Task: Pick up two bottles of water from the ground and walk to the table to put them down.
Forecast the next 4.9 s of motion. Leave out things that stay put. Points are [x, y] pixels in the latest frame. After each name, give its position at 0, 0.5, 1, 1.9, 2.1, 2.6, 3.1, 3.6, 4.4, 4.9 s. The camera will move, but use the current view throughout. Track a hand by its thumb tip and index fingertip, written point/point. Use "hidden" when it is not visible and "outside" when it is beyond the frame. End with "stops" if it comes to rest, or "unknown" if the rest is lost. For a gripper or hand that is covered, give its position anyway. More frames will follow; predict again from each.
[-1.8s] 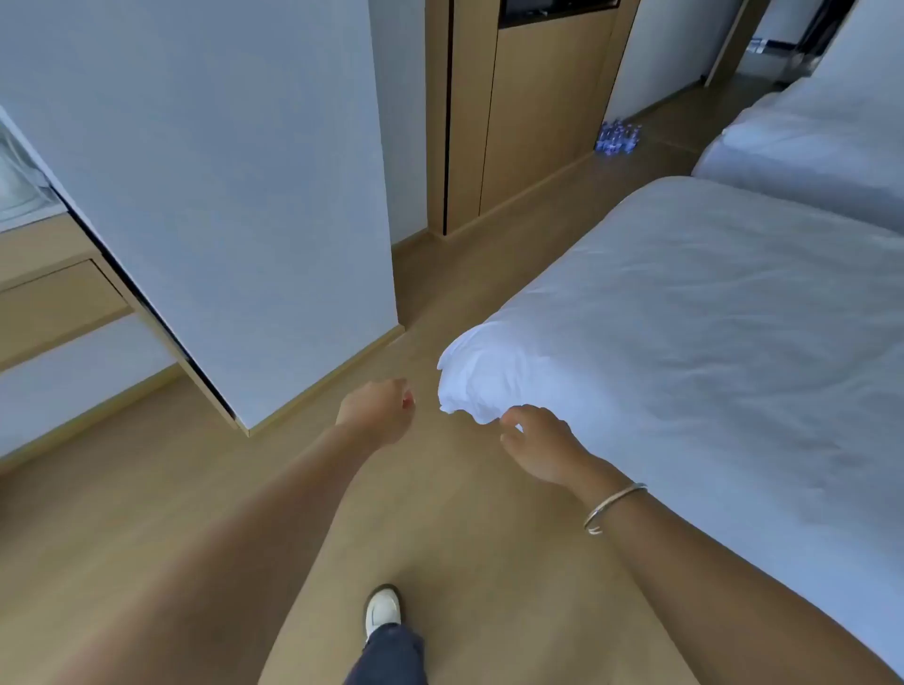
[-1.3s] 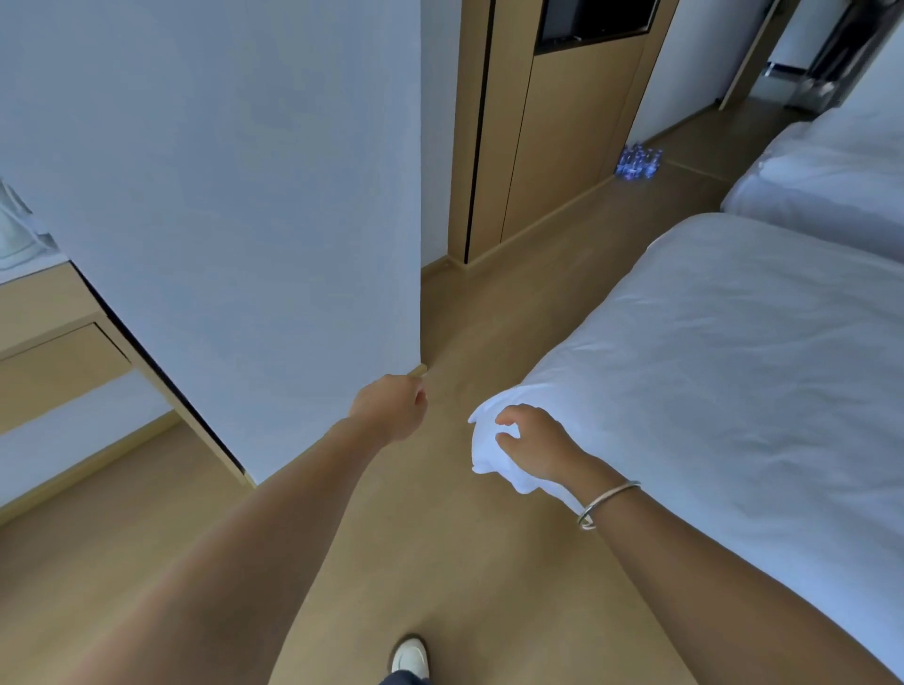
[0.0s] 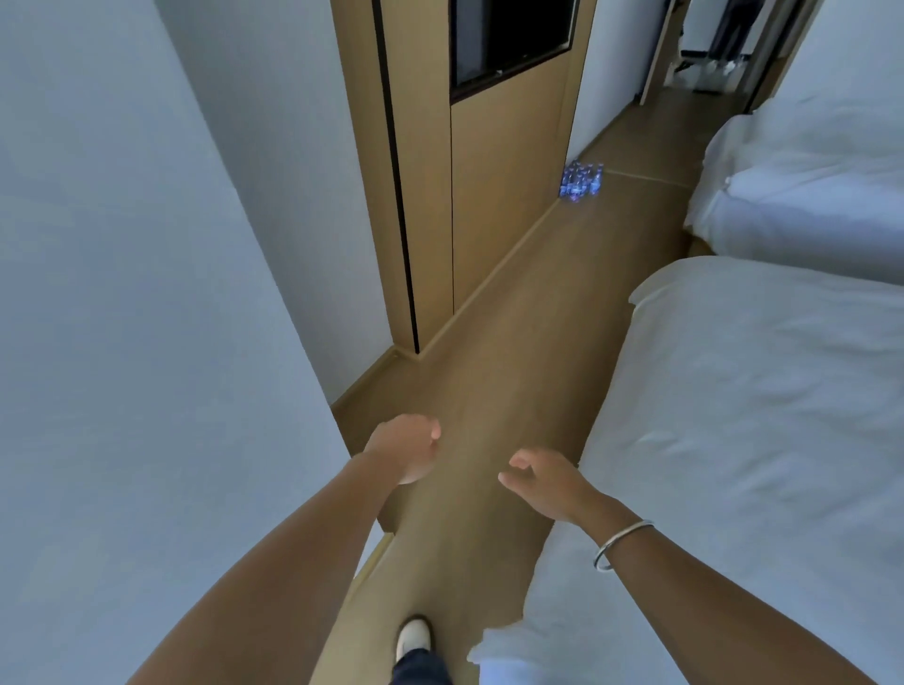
left hand: [432, 436]/[436, 431] [450, 295]/[452, 305] [503, 240]/[503, 249] [560, 150]/[560, 157] [559, 143]/[558, 150] [589, 126]/[589, 131] [599, 110]/[599, 115] [593, 100]/[593, 104] [608, 97]/[609, 97] [597, 123]/[591, 128]
right hand: [501, 470]/[509, 461] [509, 330]/[512, 340] [552, 269]/[552, 274] [593, 171]/[594, 175] [592, 162]/[593, 166] [615, 142]/[616, 146] [626, 119]/[626, 123] [619, 101]/[619, 105] [633, 98]/[633, 103] [612, 118]/[613, 113]

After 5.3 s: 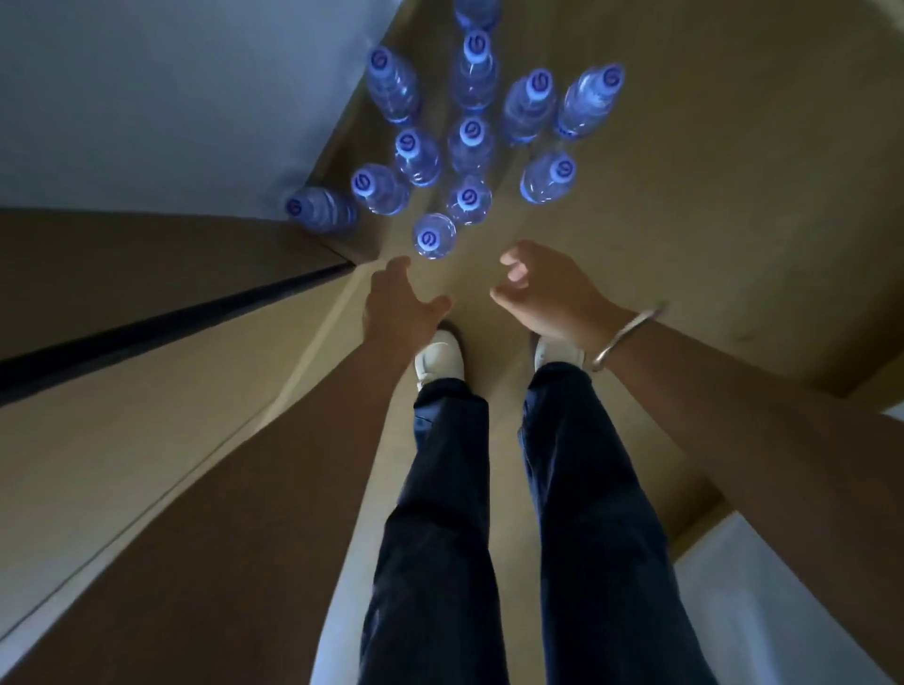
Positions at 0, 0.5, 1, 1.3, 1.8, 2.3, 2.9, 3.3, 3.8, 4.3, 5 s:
clear water bottle with blue cap: [434, 236] [434, 236] [434, 234] [425, 265] [285, 556] hidden outside outside outside outside outside
clear water bottle with blue cap: [469, 201] [469, 201] [473, 209] [489, 250] [387, 448] hidden outside outside outside outside outside
left hand: [451, 294]/[406, 258] [455, 240]/[397, 236] [446, 227]/[418, 214] [440, 263]/[409, 244] [285, 586]/[222, 547] unknown
right hand: [494, 284]/[502, 257] [465, 221]/[472, 175] [461, 224]/[470, 186] [474, 266]/[477, 224] [377, 567]/[334, 468] unknown

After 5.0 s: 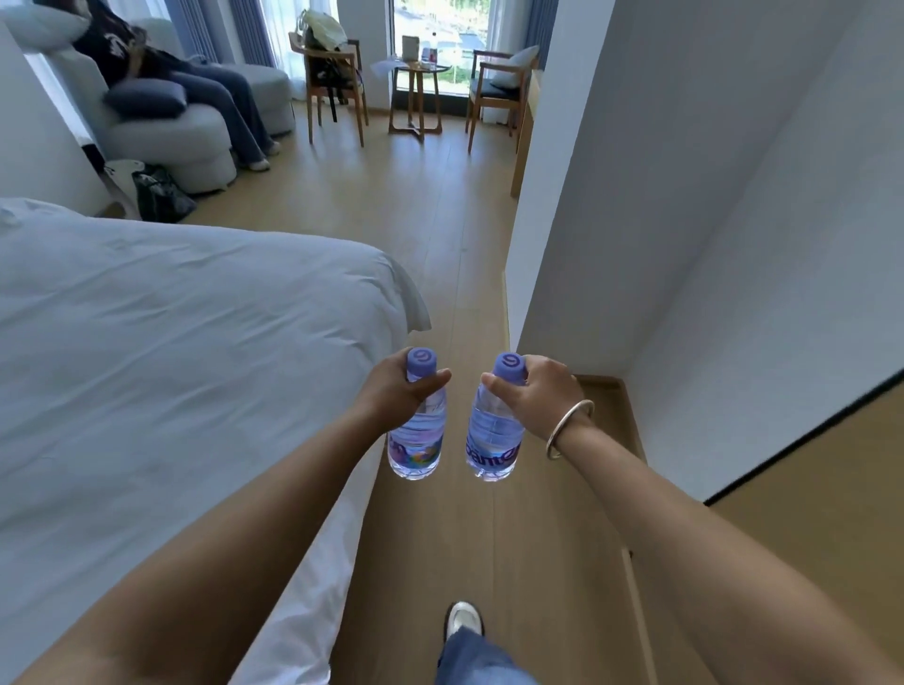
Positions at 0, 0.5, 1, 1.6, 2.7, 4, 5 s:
clear water bottle with blue cap: [417, 418] [429, 248] [410, 169] [441, 124] [470, 70] [576, 50] [602, 66]
clear water bottle with blue cap: [496, 421] [482, 248] [453, 163] [471, 124] [490, 68] [579, 42] [602, 47]
left hand: [447, 372]/[433, 375] [445, 212]/[435, 220] [425, 144]/[419, 149] [453, 107]/[449, 111] [480, 59]/[474, 62] [587, 43]/[583, 42] [611, 60]/[612, 61]
right hand: [483, 369]/[505, 385] [473, 212]/[491, 225] [452, 141]/[463, 143] [468, 106]/[478, 108] [492, 57]/[498, 58] [590, 49]/[590, 48] [614, 58]/[619, 62]

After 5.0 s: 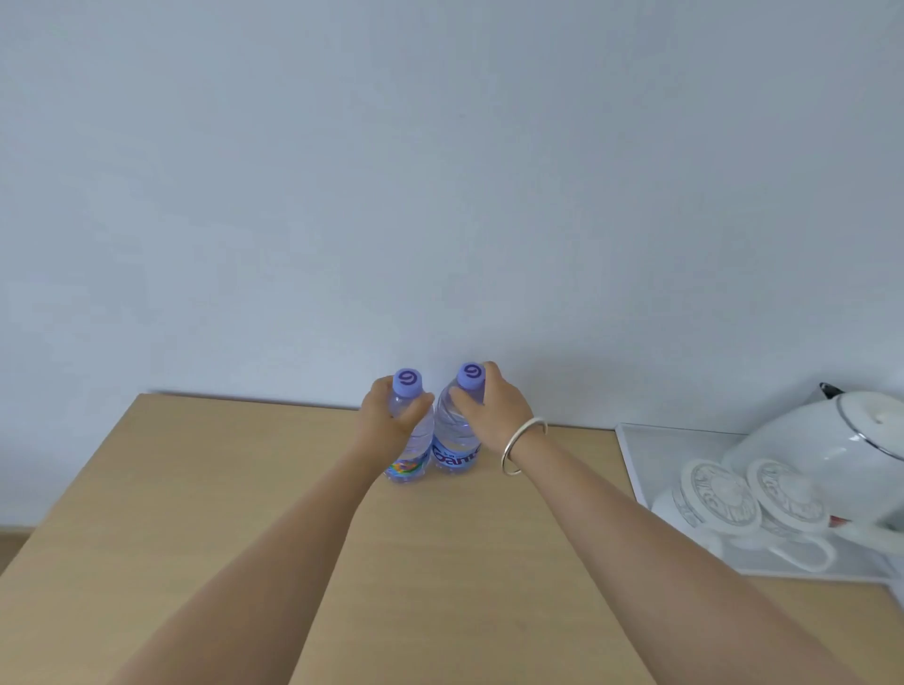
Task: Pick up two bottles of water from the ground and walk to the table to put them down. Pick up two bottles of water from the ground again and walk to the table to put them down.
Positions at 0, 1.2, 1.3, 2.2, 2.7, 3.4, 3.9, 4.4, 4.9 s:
clear water bottle with blue cap: [458, 421] [588, 597] hidden hidden hidden hidden hidden hidden hidden
left hand: [426, 393]/[409, 388] outside outside outside outside outside outside outside outside
right hand: [453, 385]/[468, 380] outside outside unknown

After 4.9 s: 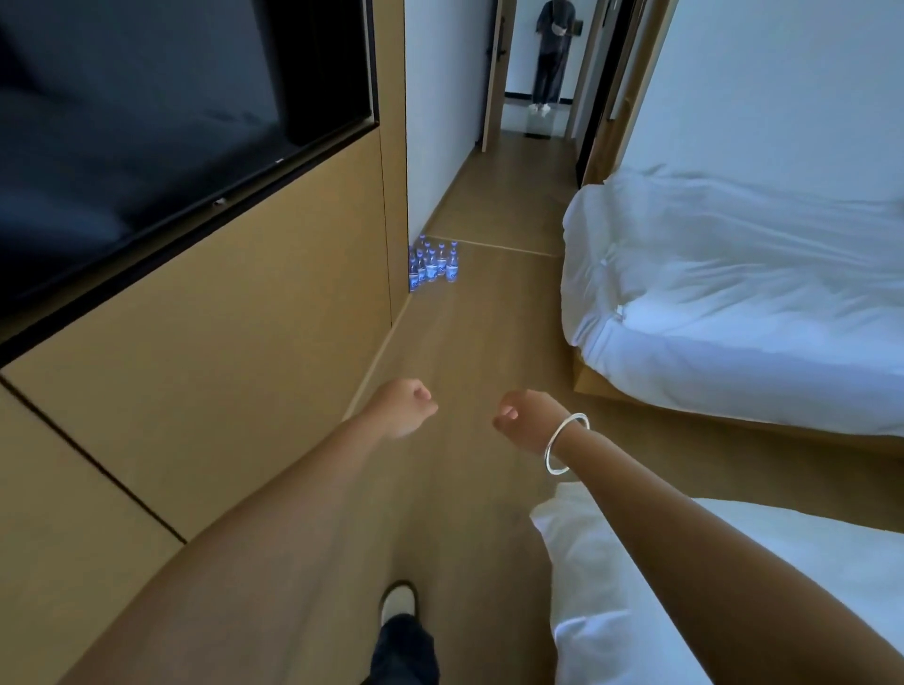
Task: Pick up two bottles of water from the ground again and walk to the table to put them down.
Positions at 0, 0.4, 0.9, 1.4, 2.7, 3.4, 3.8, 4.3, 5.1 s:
clear water bottle with blue cap: [452, 268] [452, 268] [452, 268] [452, 268] [452, 268] [452, 268] [452, 268] [452, 268] [454, 247]
clear water bottle with blue cap: hidden [453, 254] [453, 254] [453, 254] [453, 254] [453, 254] [453, 254] [453, 254] [459, 231]
left hand: [434, 402]/[431, 404] [428, 277]/[424, 279] [441, 246]/[438, 248] [458, 204]/[456, 206] [477, 170]/[473, 177] [465, 197]/[458, 203] [461, 226]/[449, 232] [460, 259]/[445, 265] [454, 234]/[447, 241]
right hand: [500, 415]/[503, 418] [477, 294]/[481, 300] [478, 246]/[480, 253] [486, 205]/[488, 209] [501, 173]/[502, 179] [480, 189]/[483, 193] [473, 222]/[473, 223] [456, 249]/[453, 247] [460, 230]/[455, 231]

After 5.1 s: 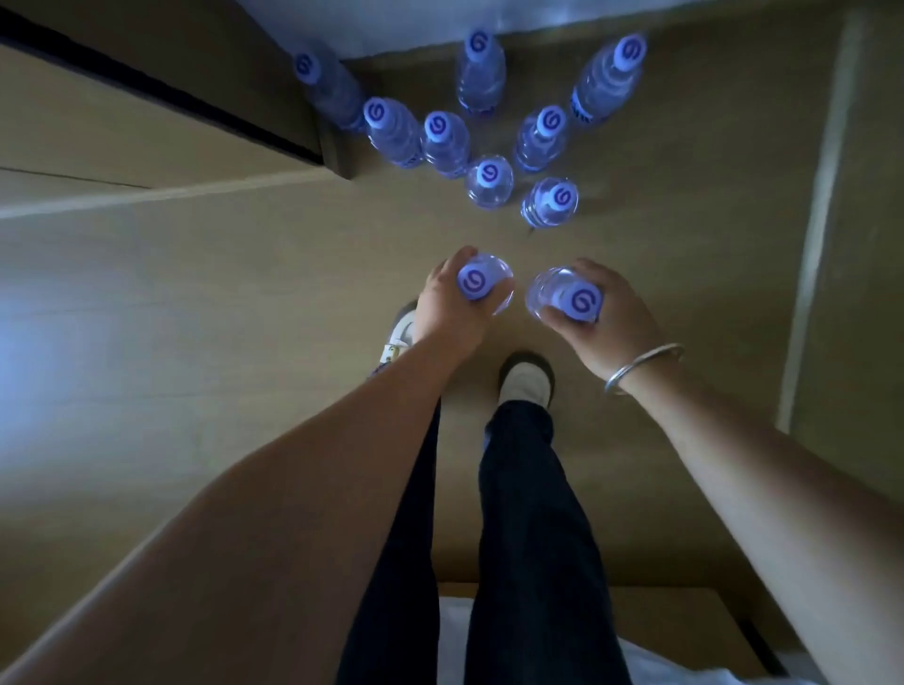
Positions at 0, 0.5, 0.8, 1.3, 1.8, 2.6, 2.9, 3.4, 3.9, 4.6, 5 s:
clear water bottle with blue cap: [484, 284] [45, 441] hidden hidden outside outside outside outside outside outside outside
clear water bottle with blue cap: [562, 297] [195, 460] hidden hidden hidden outside outside outside outside outside outside
left hand: [509, 280]/[479, 248] outside unknown
right hand: [539, 309]/[559, 271] outside/[89, 336] unknown

